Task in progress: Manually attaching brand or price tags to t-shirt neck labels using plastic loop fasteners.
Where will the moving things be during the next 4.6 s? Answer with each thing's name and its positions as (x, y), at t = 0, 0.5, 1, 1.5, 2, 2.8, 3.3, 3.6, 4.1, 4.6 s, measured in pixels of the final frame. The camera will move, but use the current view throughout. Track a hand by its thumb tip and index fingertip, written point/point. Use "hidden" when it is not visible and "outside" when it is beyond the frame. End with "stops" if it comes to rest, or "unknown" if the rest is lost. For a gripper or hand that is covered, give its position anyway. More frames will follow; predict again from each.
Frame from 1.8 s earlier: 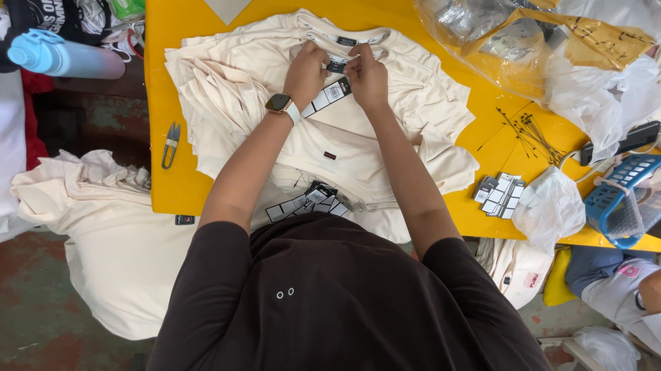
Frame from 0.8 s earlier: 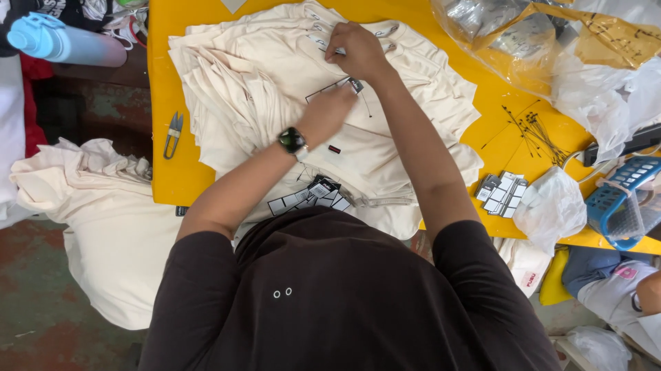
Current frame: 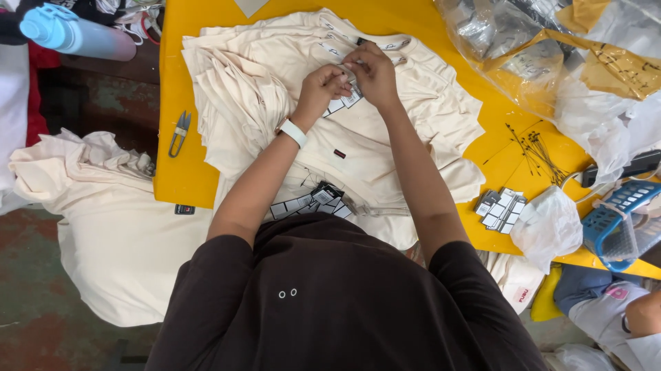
cream t-shirt: (351, 122) (350, 121) (351, 121) (350, 121) (364, 122) (359, 172) (353, 172) stops
black and white hang tags: (343, 100) (338, 101) (337, 100) (339, 101) (313, 125) (309, 208) stops
black and white hang tags: hidden hidden hidden hidden hidden hidden (497, 218) (477, 213) (479, 220) (503, 228)
left hand: (344, 75)/(345, 78) (341, 75)/(349, 78) (344, 78)/(340, 80) (344, 89)/(343, 94) (323, 108)/(325, 99) (353, 172)/(362, 157) (465, 226)/(458, 226) (474, 206)/(471, 208) (478, 213)/(476, 213) (503, 219)/(501, 213)
right hand: (350, 63)/(345, 63) (355, 68)/(349, 68) (352, 69)/(347, 73) (353, 83)/(347, 89) (429, 123)/(422, 115) (473, 229)/(484, 227) (490, 228)/(487, 226) (521, 220)/(542, 210) (500, 202)/(515, 192) (521, 216)/(523, 212)

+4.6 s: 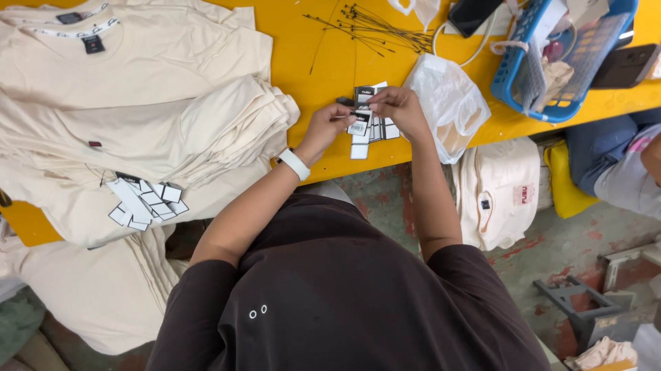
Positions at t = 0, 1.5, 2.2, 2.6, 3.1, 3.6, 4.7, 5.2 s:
cream t-shirt: (124, 77) (124, 77) (124, 77) (124, 77) (124, 77) (124, 77) (137, 101) (144, 89)
black and white hang tags: (360, 129) (89, 170) (24, 172) (11, 150) (35, 97) (124, 82) (115, 88) (137, 84)
black plastic loop fastener: hidden (88, 155) (8, 154) (22, 129) (127, 82) (126, 43) (105, 39) (113, 53)
left hand: (356, 119)/(353, 114) (83, 160)/(77, 159) (11, 154)/(5, 153) (11, 144)/(9, 144) (84, 99)/(83, 103) (105, 60)/(101, 49) (86, 49)/(88, 50) (167, 97)/(164, 101)
right hand: (369, 106)/(367, 100) (95, 156)/(88, 159) (14, 153)/(7, 157) (32, 131)/(26, 134) (128, 86)/(118, 83) (132, 38)/(119, 33) (128, 39)/(87, 18) (112, 41)/(77, 19)

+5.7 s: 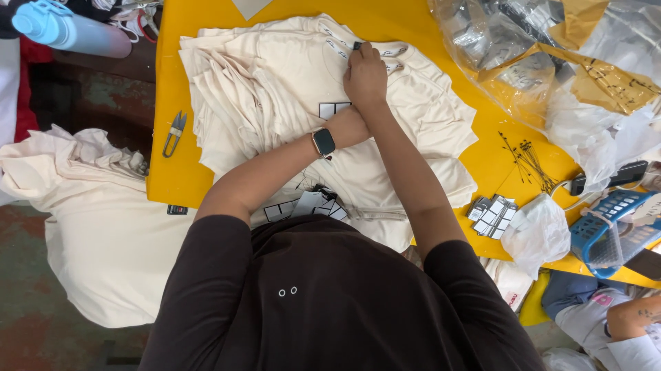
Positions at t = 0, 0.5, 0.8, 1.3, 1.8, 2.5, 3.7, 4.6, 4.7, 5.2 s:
cream t-shirt: (320, 93) (362, 128) (356, 126) (356, 124) (354, 125) (367, 164) (356, 173) stops
black and white hang tags: (334, 109) (326, 104) (342, 104) (343, 103) (342, 101) (308, 168) (303, 205) stops
black and white hang tags: hidden hidden hidden hidden hidden hidden (463, 223) (493, 234) (491, 234) (497, 213)
black plastic loop fastener: (361, 83) (352, 73) (353, 72) (352, 76) (348, 79) hidden hidden hidden hidden hidden
black plastic loop fastener: hidden hidden hidden hidden hidden hidden hidden hidden (521, 178) (507, 168)
left hand: (366, 128)/(363, 135) (365, 111)/(365, 116) (351, 78)/(351, 77) (343, 76)/(353, 80) (345, 80)/(343, 85) (336, 179)/(344, 154) (469, 216)/(464, 215) (506, 219)/(507, 218) (506, 219)/(508, 215) (496, 211)/(498, 213)
right hand: (353, 66)/(354, 63) (339, 57)/(343, 54) (354, 64)/(357, 59) (365, 71)/(353, 72) (356, 76)/(355, 76) (405, 155)/(415, 150) (475, 250)/(485, 243) (523, 202)/(521, 204) (525, 188)/(529, 189) (504, 176)/(508, 178)

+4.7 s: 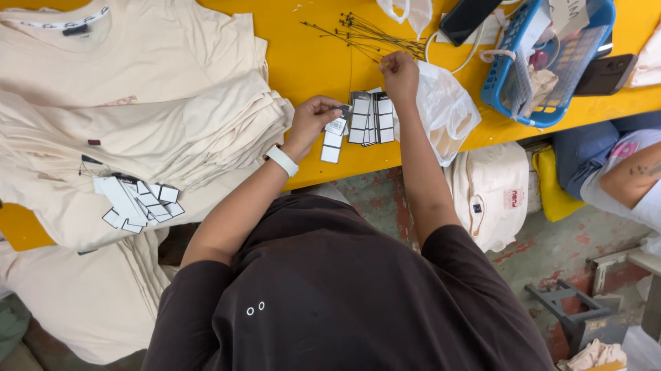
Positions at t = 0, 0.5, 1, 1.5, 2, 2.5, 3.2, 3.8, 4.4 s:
black and white hang tags: (334, 136) (309, 109) (228, 133) (125, 164) (47, 183) (31, 155) outside outside (119, 81)
black plastic loop fastener: (367, 56) (348, 53) (297, 87) (177, 138) (36, 114) outside outside (47, 102) (115, 29)
left hand: (341, 112)/(341, 105) (306, 108)/(309, 109) (275, 103)/(284, 100) (127, 163)/(122, 159) (35, 159)/(22, 146) (9, 135)/(5, 133) outside outside/(12, 129) (116, 62)/(101, 54)
right hand: (381, 64)/(383, 63) (351, 64)/(358, 64) (299, 88)/(298, 89) (196, 124)/(203, 117) (42, 111)/(38, 105) outside outside/(20, 143) (64, 109)/(36, 101) (114, 5)/outside

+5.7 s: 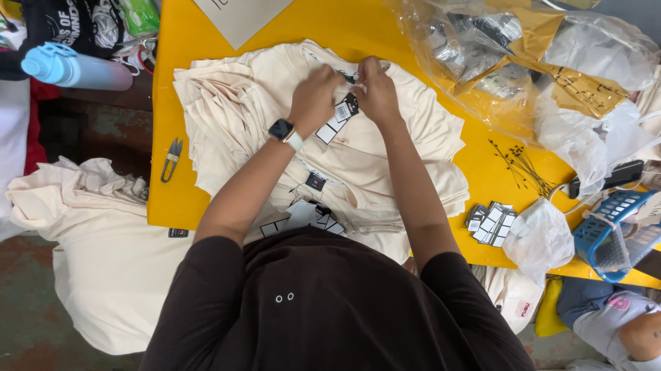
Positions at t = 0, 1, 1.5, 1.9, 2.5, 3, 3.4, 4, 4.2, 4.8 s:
cream t-shirt: (356, 129) (364, 141) (356, 133) (356, 133) (357, 134) (356, 135) (366, 127) (336, 169) (330, 168) (355, 180)
black and white hang tags: (337, 118) (340, 107) (345, 107) (343, 110) (343, 111) (342, 111) (348, 105) (298, 220) stops
left hand: (326, 94)/(341, 85) (375, 107)/(384, 105) (354, 94)/(352, 92) (348, 83)/(352, 85) (347, 88)/(356, 87) (346, 94)/(345, 101) (350, 100)/(341, 86) (287, 161)/(284, 150) (276, 183)/(286, 162) (468, 229)/(460, 227)
right hand: (356, 90)/(363, 76) (339, 66)/(340, 56) (344, 69)/(345, 64) (360, 73)/(355, 76) (359, 76)/(354, 81) (354, 85)/(350, 91) (400, 81)/(398, 73) (370, 244)/(374, 234) (467, 231)/(481, 224) (471, 248)/(470, 254)

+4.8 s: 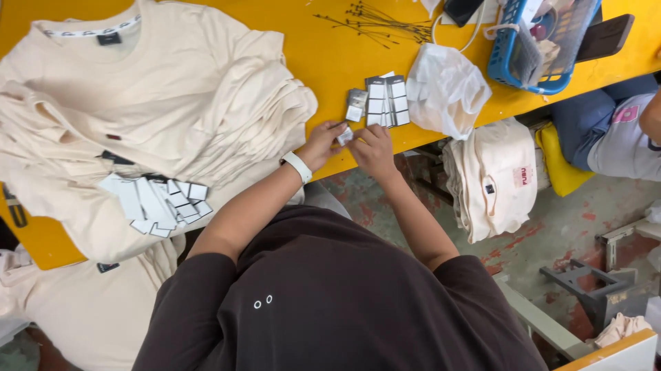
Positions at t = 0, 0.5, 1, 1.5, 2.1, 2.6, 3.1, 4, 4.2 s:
black and white hang tags: (344, 134) (346, 126) (381, 115) (349, 126) (294, 123) (181, 155) (111, 169) (128, 122) (128, 133)
black plastic loop fastener: hidden hidden hidden (378, 44) (378, 19) (215, 100) (140, 79) (175, 105) (131, 112)
left hand: (348, 123)/(346, 125) (352, 119)/(351, 121) (377, 118)/(374, 114) (358, 118)/(351, 92) (305, 112)/(291, 93) (191, 141)/(157, 128) (120, 156)/(87, 145) (123, 123)/(127, 123) (124, 130)/(114, 122)
right hand: (346, 140)/(353, 146) (382, 87)/(390, 74) (396, 91)/(397, 86) (384, 50)/(388, 49) (386, 0)/outside (226, 101)/(216, 93) (183, 111)/(182, 97) (181, 107)/(180, 103) (134, 111)/(135, 101)

